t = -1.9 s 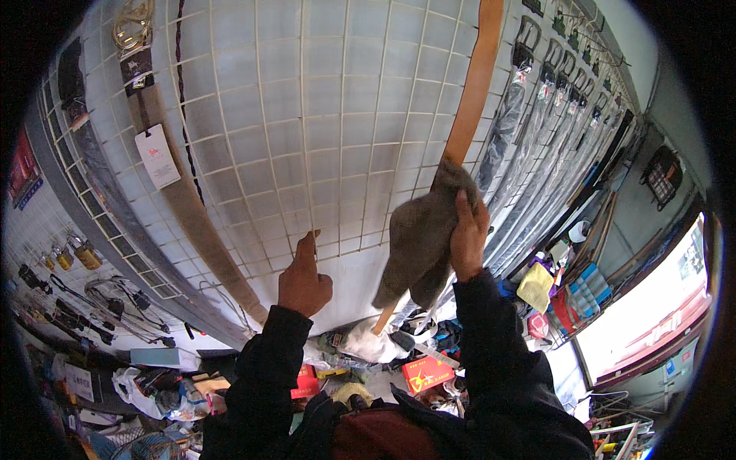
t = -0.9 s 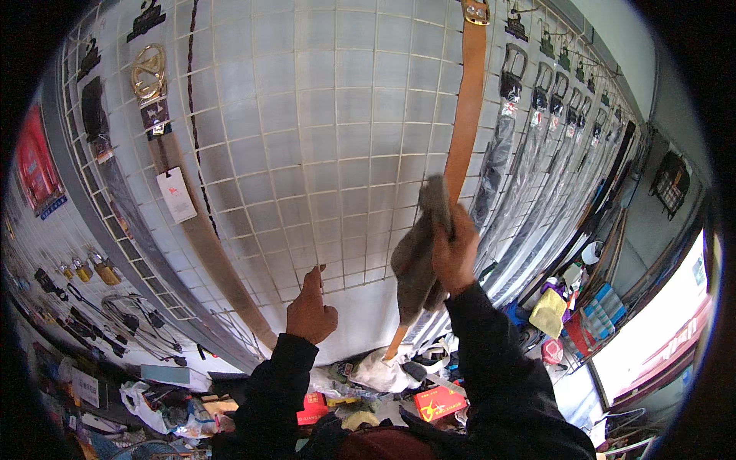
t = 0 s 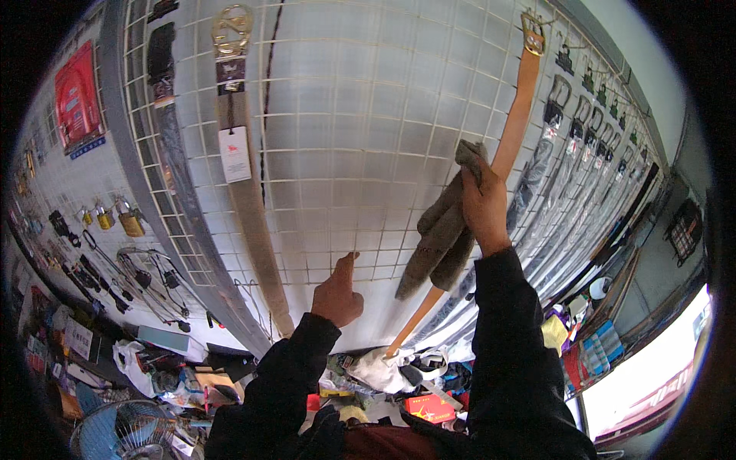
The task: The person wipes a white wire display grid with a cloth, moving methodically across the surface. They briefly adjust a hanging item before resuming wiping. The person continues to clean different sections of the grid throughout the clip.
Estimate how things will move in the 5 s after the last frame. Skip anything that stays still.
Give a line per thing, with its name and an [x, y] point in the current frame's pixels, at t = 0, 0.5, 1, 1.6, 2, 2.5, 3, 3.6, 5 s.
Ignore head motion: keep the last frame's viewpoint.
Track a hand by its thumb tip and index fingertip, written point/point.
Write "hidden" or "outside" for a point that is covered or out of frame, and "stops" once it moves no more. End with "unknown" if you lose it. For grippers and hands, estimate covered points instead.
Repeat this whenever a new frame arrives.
gray-brown cleaning cloth: [444, 227] [400, 238] [378, 231] [359, 229] [358, 227] [362, 255] [356, 229] [363, 276] [398, 317]
left hand: [352, 295]/[352, 254] [363, 292]/[353, 252] [370, 292]/[356, 257] [370, 289]/[355, 264] [379, 290]/[356, 257] [368, 299]/[355, 272] [370, 295]/[356, 266] [354, 293]/[352, 272] [321, 262]/[336, 263]
right hand: [467, 168]/[467, 157] [423, 184]/[419, 165] [384, 175]/[381, 150] [361, 176]/[365, 143] [356, 174]/[361, 136] [366, 226]/[368, 178] [362, 185]/[366, 136] [371, 260]/[362, 226] [408, 311]/[409, 301]

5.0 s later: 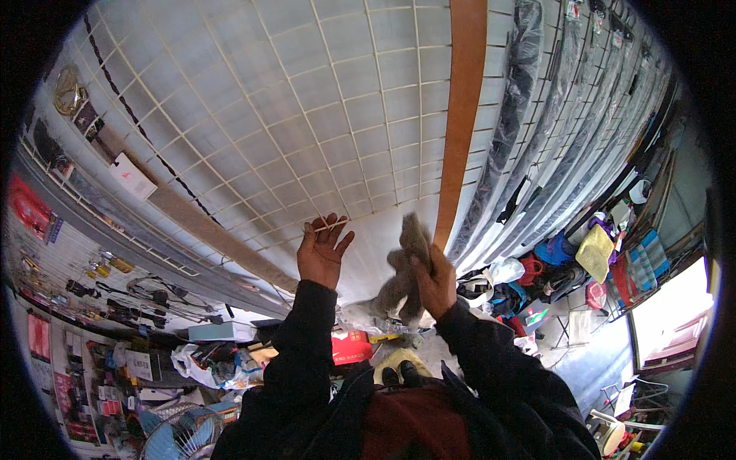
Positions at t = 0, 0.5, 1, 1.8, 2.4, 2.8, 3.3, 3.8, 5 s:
gray-brown cleaning cloth: [406, 268] [406, 256] [412, 246] [398, 226] [399, 262] [395, 224] [397, 225] [400, 265] [389, 253]
left hand: [305, 226]/[322, 222] [314, 232]/[328, 232] [316, 231]/[327, 233] [313, 231]/[328, 232] [315, 231]/[327, 230] [314, 231]/[327, 231] [312, 224]/[326, 226] [316, 230]/[333, 232] [313, 235]/[329, 236]
right hand: [415, 260]/[416, 245] [395, 213]/[392, 203] [428, 260]/[417, 250] [406, 201]/[398, 210] [407, 237]/[412, 238] [397, 238]/[399, 207] [395, 240]/[399, 204] [402, 259]/[414, 218] [397, 229]/[404, 213]

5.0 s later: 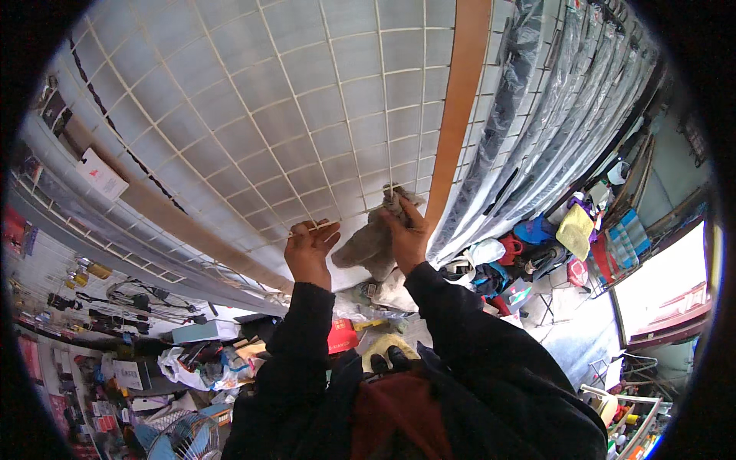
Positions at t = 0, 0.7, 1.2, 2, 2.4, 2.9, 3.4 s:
gray-brown cleaning cloth: [375, 238] [426, 211] [383, 242] [347, 264] [395, 230] [375, 150] [388, 167]
right hand: [382, 213]/[388, 196] [433, 204]/[421, 173] [430, 204]/[419, 190] [350, 218]/[347, 216] [402, 225]/[408, 198] [381, 110]/[387, 99] [380, 154]/[382, 129]

